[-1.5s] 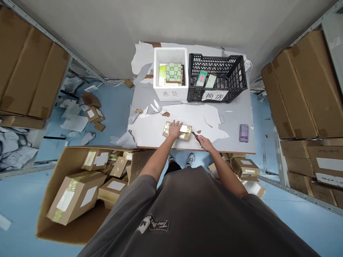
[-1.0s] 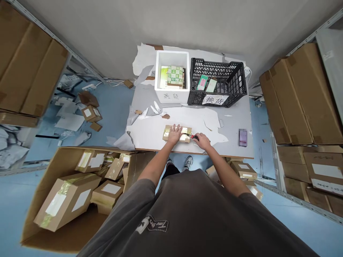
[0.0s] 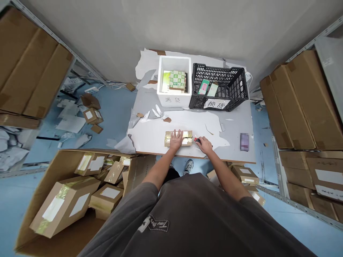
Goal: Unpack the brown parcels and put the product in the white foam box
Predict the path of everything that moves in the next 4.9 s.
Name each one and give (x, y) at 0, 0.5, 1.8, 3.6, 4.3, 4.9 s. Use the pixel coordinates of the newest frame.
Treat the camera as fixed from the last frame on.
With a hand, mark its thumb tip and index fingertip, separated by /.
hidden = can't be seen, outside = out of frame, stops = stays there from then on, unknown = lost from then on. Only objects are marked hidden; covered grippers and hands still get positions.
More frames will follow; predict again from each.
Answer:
red and black utility knife: (198, 141) (205, 140) hidden hidden (192, 141) (194, 140)
left hand: (183, 138)/(183, 131) (183, 138)/(183, 131) (176, 145)/(182, 144) (181, 141)/(179, 132) (178, 135)/(177, 129) (179, 136)/(177, 133)
right hand: (196, 142)/(198, 140) (204, 141)/(205, 141) unknown

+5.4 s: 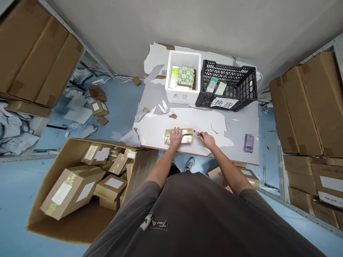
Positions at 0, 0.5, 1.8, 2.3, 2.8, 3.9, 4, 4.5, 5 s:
small taped brown parcel: (178, 136) (178, 135) (177, 135) (176, 136) (175, 137) (175, 132) (177, 132) stops
red and black utility knife: (200, 135) hidden (188, 138) (190, 138) (189, 141) (186, 134) (186, 131) (180, 123) hidden
left hand: (183, 134)/(183, 130) (181, 135)/(179, 129) (185, 146)/(173, 134) (182, 146)/(171, 134) (172, 143)/(167, 138) (178, 142)/(174, 123) (180, 141)/(174, 122) (181, 139)/(173, 122) (181, 137)/(174, 122)

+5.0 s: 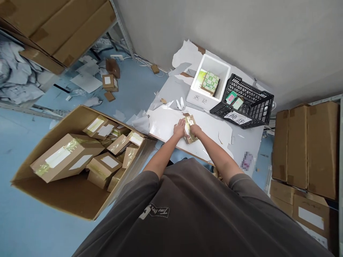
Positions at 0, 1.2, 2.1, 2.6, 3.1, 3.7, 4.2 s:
red and black utility knife: hidden (202, 137) (203, 144) (202, 149) (204, 144) (206, 139) (210, 137)
left hand: (190, 137)/(187, 121) (190, 140)/(195, 134) (188, 139)/(192, 133) (188, 139)/(192, 134) (192, 132)/(194, 124) (193, 133)/(192, 127) (193, 133)/(192, 128)
right hand: (183, 129)/(189, 127) (196, 133)/(200, 132) (197, 138)/(199, 143) (194, 144)/(199, 148) unknown

